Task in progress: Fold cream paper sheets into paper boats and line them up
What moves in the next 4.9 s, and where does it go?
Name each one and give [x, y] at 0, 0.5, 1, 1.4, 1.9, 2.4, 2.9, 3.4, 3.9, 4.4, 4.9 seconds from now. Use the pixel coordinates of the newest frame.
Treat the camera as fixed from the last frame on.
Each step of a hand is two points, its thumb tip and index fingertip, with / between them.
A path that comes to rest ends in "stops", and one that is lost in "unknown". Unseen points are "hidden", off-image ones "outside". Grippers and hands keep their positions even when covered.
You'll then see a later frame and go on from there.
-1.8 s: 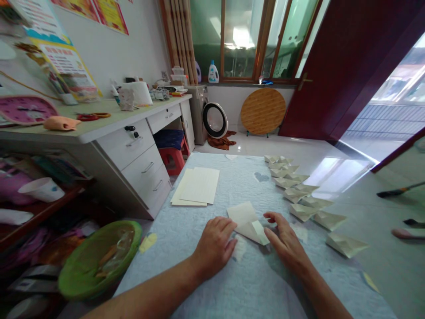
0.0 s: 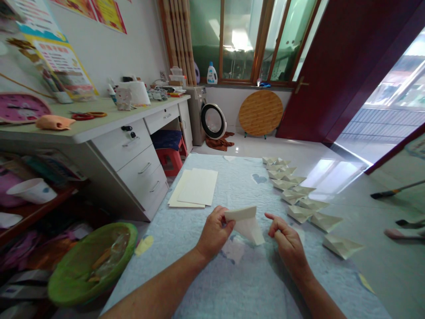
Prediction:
cream paper sheet with folds: [244, 222] [241, 226] [246, 236] [246, 237] [246, 236] [243, 230] [245, 236] [247, 237] [244, 237] stops
left hand: [232, 221]/[233, 222] [234, 217]/[235, 212] [239, 224]/[242, 220] [241, 228]/[237, 208] [244, 225]/[239, 206] [239, 219]/[238, 212] [240, 233]/[244, 228] [242, 238]/[247, 228] [239, 233]/[246, 226] [240, 233]/[245, 230] [239, 233]/[242, 234]
right hand: [275, 233]/[272, 238] [273, 233]/[273, 240] [266, 228]/[263, 218] [256, 228]/[253, 228] [252, 223]/[252, 217] [252, 218]/[254, 219] [252, 221]/[254, 211] [252, 221]/[251, 222] [248, 226]/[246, 230] [247, 230]/[240, 231] [244, 231]/[241, 237]

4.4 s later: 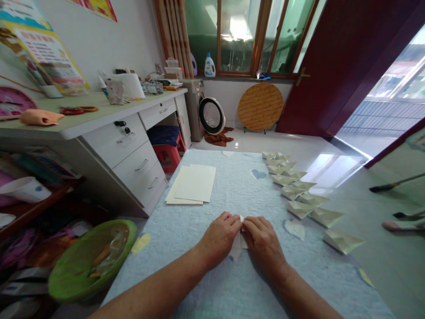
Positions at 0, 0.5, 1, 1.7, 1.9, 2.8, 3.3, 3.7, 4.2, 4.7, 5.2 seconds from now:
left hand: [239, 230]/[244, 227] [238, 230]/[241, 230] [237, 229]/[243, 225] [238, 227]/[246, 224] [239, 227]/[245, 223] [239, 229]/[243, 227] [241, 233]/[244, 228] [240, 233]/[244, 228] [239, 232]/[245, 223] [239, 233]/[244, 223] [240, 241]/[244, 232]
right hand: [246, 227]/[239, 228] [242, 228]/[240, 234] [241, 229]/[239, 235] [242, 230]/[238, 234] [242, 230]/[238, 234] [242, 231]/[241, 237] [243, 235]/[240, 238] [246, 241]/[240, 242] [247, 242]/[240, 239] [259, 252]/[249, 244] [266, 253]/[264, 260]

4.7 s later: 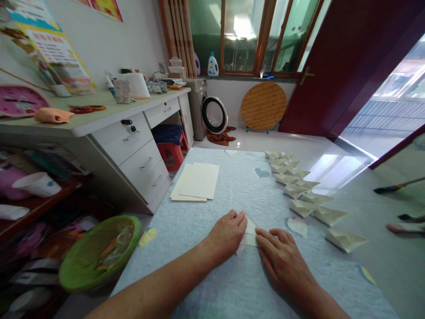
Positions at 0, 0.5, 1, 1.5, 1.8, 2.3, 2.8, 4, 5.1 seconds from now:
cream paper sheet with folds: [247, 233] [249, 232] [240, 227] [238, 226] [240, 226] [239, 231] [239, 231] [244, 230] [243, 229]
left hand: [242, 230]/[246, 221] [243, 237]/[247, 229] [244, 246]/[251, 228] [244, 256]/[250, 237] [244, 256]/[250, 240] [236, 251]/[238, 228] [229, 252]/[235, 235] [242, 243]/[243, 237] [234, 233]/[234, 236]
right hand: [261, 248]/[252, 240] [269, 249]/[267, 256] [247, 234]/[235, 223] [248, 230]/[237, 219] [256, 235]/[239, 214] [254, 243]/[235, 228] [255, 244]/[236, 223] [254, 248]/[245, 232] [251, 232]/[250, 239]

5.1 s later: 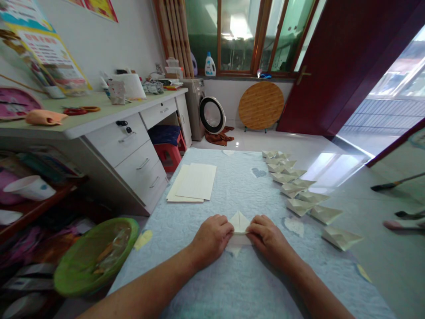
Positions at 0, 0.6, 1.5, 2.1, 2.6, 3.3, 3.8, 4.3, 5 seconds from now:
cream paper sheet with folds: [240, 229] [240, 230] [240, 229] [242, 229] [240, 229] [237, 230] [239, 231] [239, 229] [243, 219]
left hand: [230, 233]/[231, 236] [229, 226]/[226, 231] [225, 226]/[225, 224] [232, 241]/[239, 233] [231, 243]/[238, 233] [216, 244]/[223, 235] [213, 244]/[220, 237] [226, 235]/[221, 234] [246, 219]/[241, 212]
right hand: [248, 232]/[247, 239] [254, 226]/[255, 234] [256, 225]/[260, 233] [264, 226]/[265, 226] [245, 228]/[241, 232] [238, 229]/[240, 207] [261, 229]/[255, 204] [249, 230]/[252, 224] [247, 221]/[247, 209]

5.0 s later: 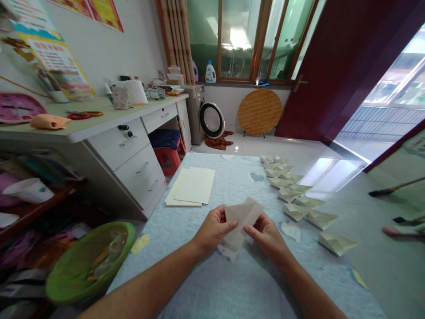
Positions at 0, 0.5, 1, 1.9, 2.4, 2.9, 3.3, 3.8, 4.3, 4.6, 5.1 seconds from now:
left hand: [242, 223]/[238, 217] [235, 220]/[230, 201] [234, 234]/[231, 237] [226, 228]/[224, 232] [225, 226]/[222, 231] [223, 225]/[219, 230] [223, 226]/[218, 229] [223, 227]/[221, 225] [234, 240]/[241, 233] stops
right hand: [244, 225]/[244, 213] [254, 223]/[254, 226] [250, 235]/[243, 235] [251, 226]/[252, 232] [252, 223]/[253, 230] [253, 222]/[255, 229] [253, 223]/[256, 229] [254, 223]/[256, 230] [254, 222]/[256, 230] [254, 222]/[256, 230] [264, 220]/[261, 220]

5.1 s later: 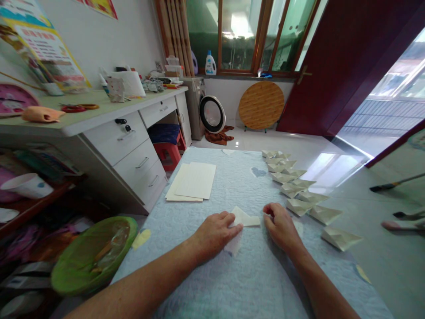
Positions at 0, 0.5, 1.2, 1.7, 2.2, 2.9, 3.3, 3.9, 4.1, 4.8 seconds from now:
cream paper sheet with folds: [240, 218] [238, 217] [235, 219] [237, 218] [238, 218] [237, 216] [237, 209] [241, 225] stops
left hand: [234, 235]/[242, 227] [233, 236]/[240, 229] [218, 235]/[223, 230] [224, 239]/[226, 233] [216, 238]/[217, 239] [231, 227]/[235, 212] [230, 217]/[226, 204] [247, 229]/[240, 218] [253, 238]/[242, 221] [250, 235]/[243, 219]
right hand: [266, 216]/[263, 216] [245, 224]/[240, 230] [240, 236]/[232, 233] [248, 241]/[240, 230] [264, 238]/[259, 233] [243, 224]/[241, 227] [249, 214]/[245, 218] [241, 222]/[244, 228] stops

